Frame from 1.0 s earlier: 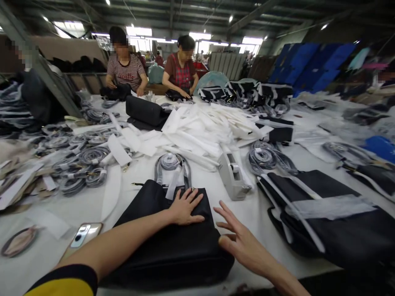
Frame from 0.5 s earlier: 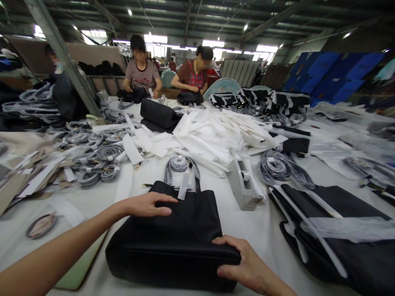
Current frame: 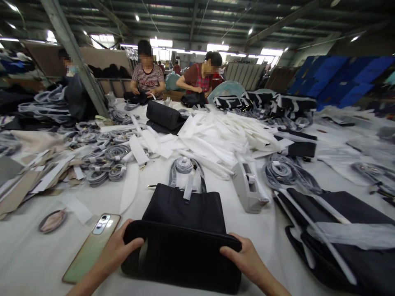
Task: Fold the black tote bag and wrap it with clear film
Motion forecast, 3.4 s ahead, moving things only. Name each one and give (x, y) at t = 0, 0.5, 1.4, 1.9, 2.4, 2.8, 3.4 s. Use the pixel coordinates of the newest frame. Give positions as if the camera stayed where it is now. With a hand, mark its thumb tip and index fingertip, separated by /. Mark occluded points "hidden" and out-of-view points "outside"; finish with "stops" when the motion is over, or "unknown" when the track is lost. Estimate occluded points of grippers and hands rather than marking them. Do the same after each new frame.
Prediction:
black tote bag: (183, 238) (183, 233) (186, 238) (185, 239) (181, 230) (181, 235) (185, 236)
left hand: (143, 235)/(141, 226) (146, 215)/(144, 218) (167, 239)/(175, 221) (177, 250)/(185, 227) (179, 250)/(183, 221) (180, 251)/(183, 224) (177, 250)/(182, 225)
right hand: (221, 246)/(226, 250) (213, 218)/(216, 229) (216, 219)/(224, 232) (213, 208)/(217, 212) (210, 193)/(210, 195) (195, 201)/(195, 189) (184, 203)/(182, 198)

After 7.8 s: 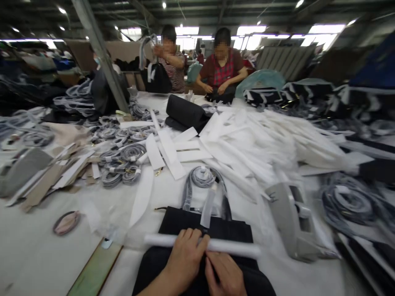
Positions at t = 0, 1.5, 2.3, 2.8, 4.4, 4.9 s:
black tote bag: (204, 259) hidden (204, 268) (203, 255) (198, 277) (204, 259)
white foam roll with clear film: (201, 244) hidden (180, 242) (192, 241) (262, 280) hidden

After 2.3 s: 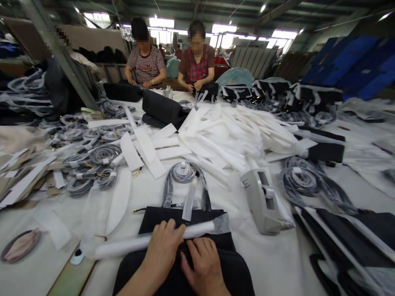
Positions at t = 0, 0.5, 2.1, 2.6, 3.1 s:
black tote bag: (185, 259) (183, 247) (180, 269) (185, 251) (185, 265)
white foam roll with clear film: (160, 239) (173, 236) (235, 257) hidden hidden
left hand: (175, 236)/(184, 228) (176, 242)/(182, 236) (185, 284)/(176, 260) (190, 281)/(174, 255) (187, 279)/(175, 259)
right hand: (186, 251)/(183, 243) (191, 245)/(187, 240) (237, 258)/(235, 268) unknown

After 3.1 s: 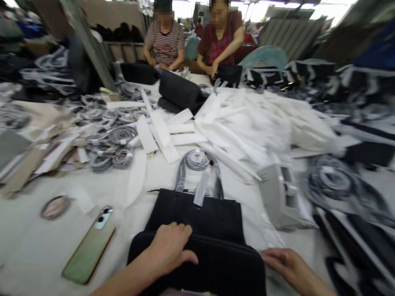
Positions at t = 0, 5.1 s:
black tote bag: (197, 247) (188, 252)
left hand: (200, 259)/(188, 239) (186, 208)/(189, 204)

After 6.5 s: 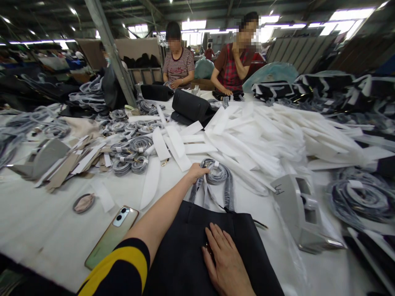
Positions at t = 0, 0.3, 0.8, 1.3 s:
black tote bag: (207, 255) (203, 255) (205, 248) (203, 246)
white foam roll with clear film: hidden hidden (135, 246) (128, 236)
left hand: (211, 163)/(209, 163) (199, 162)/(199, 161) (130, 254)/(143, 257) (112, 220)/(118, 209)

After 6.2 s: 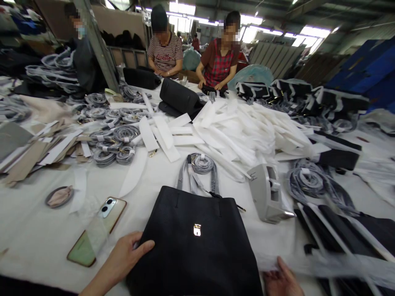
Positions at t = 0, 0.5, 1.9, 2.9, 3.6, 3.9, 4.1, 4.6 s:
black tote bag: (196, 243) (197, 243) (190, 228) (190, 237) (194, 239) (194, 239) (194, 242) (192, 244)
white foam roll with clear film: (278, 265) (118, 248) stops
left hand: (154, 239)/(153, 245) (154, 238)/(152, 245) (204, 262)/(202, 226) (204, 262)/(201, 226) (194, 262)/(195, 235) (190, 262)/(199, 236) (192, 265)/(199, 239) (193, 265)/(200, 239)

